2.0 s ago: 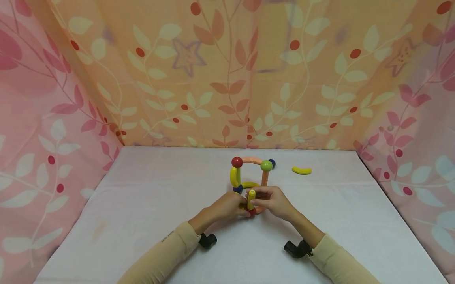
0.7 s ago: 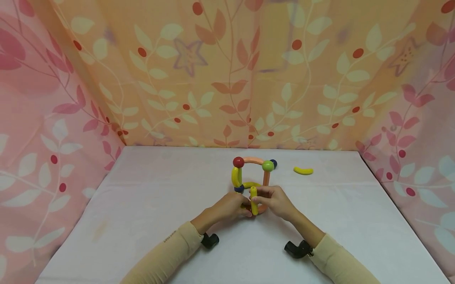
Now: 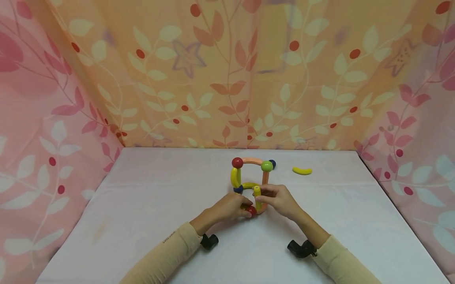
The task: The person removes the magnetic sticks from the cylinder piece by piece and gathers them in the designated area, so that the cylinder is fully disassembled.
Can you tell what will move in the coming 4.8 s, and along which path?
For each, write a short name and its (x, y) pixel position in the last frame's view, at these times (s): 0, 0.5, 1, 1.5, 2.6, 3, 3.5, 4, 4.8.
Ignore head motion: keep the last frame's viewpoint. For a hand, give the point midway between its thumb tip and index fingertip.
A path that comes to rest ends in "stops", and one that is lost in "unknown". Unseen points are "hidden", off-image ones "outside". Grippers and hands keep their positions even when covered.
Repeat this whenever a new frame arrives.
straight yellow magnetic stick: (258, 200) (266, 195) (284, 190) (309, 178) (329, 190) stops
left hand: (252, 213) (253, 214) (253, 213) (253, 213) (254, 214) (254, 214) (253, 214) (253, 212) (227, 176)
right hand: (254, 196) (262, 192) (279, 186) (302, 173) (322, 190) (323, 190) (323, 186) (304, 170) (253, 155)

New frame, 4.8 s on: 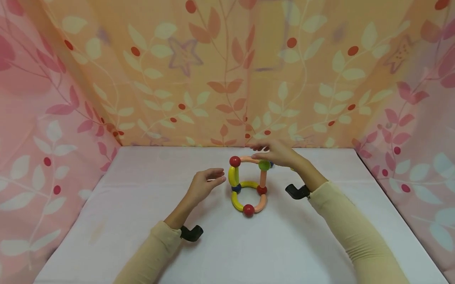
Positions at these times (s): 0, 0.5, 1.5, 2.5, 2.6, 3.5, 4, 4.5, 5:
curved yellow magnetic stick: (231, 176) (231, 175) (229, 177) (223, 180) (219, 180) (181, 178) (159, 184) (153, 186) (153, 185)
left hand: (224, 175) (231, 173) (228, 172) (223, 175) (221, 175) (180, 173) (157, 181) (152, 183) (150, 182)
right hand: (251, 154) (232, 161) stops

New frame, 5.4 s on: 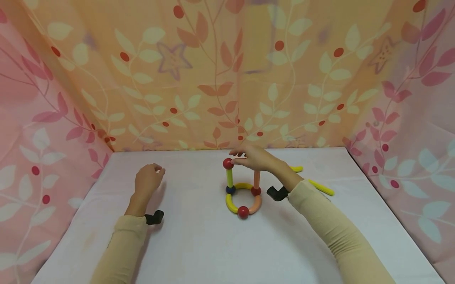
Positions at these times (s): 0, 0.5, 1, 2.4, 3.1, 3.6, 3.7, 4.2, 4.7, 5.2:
curved pink magnetic stick: (241, 160) (241, 160) (241, 160) (241, 161) (241, 166) (249, 169) stops
left hand: (160, 170) (203, 158) (224, 159) (229, 162) stops
right hand: (229, 161) (234, 158) (234, 160) (233, 163) (234, 165) (235, 163) (236, 162) (237, 163) (238, 162) (242, 163)

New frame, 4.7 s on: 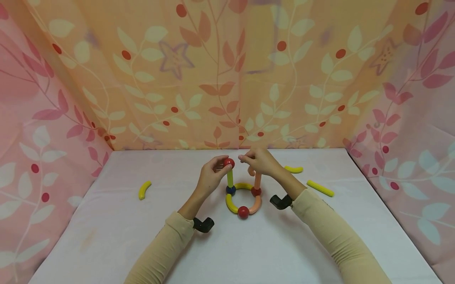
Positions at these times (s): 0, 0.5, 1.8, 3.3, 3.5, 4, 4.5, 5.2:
curved pink magnetic stick: (251, 171) (251, 171) (251, 171) (252, 182) (250, 185) (245, 187) (227, 191) (185, 187)
left hand: (230, 161) (229, 161) (228, 171) (253, 178) (252, 181) (247, 183) (228, 188) (184, 182)
right hand: (239, 162) (243, 163) (254, 166) stops

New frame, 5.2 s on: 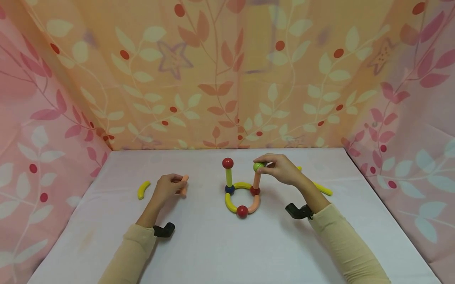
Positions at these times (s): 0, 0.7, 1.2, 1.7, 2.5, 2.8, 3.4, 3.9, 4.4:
curved pink magnetic stick: (184, 186) (153, 183) (150, 186) stops
left hand: (183, 182) (152, 179) (149, 182) (151, 182) (184, 175) (212, 183) (250, 184) (255, 175) (258, 174)

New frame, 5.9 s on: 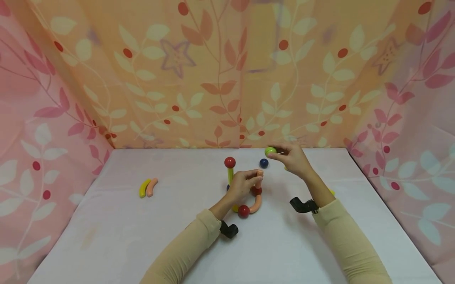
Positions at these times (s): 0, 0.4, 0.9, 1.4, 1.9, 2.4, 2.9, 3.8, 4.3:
left hand: (262, 175) (262, 174) (263, 174) (262, 174) (263, 174) (263, 174) (262, 178) (260, 190) (259, 192)
right hand: (267, 150) (269, 149) (271, 154) (271, 158) (272, 156) (273, 154) (268, 164) (258, 175) (257, 176)

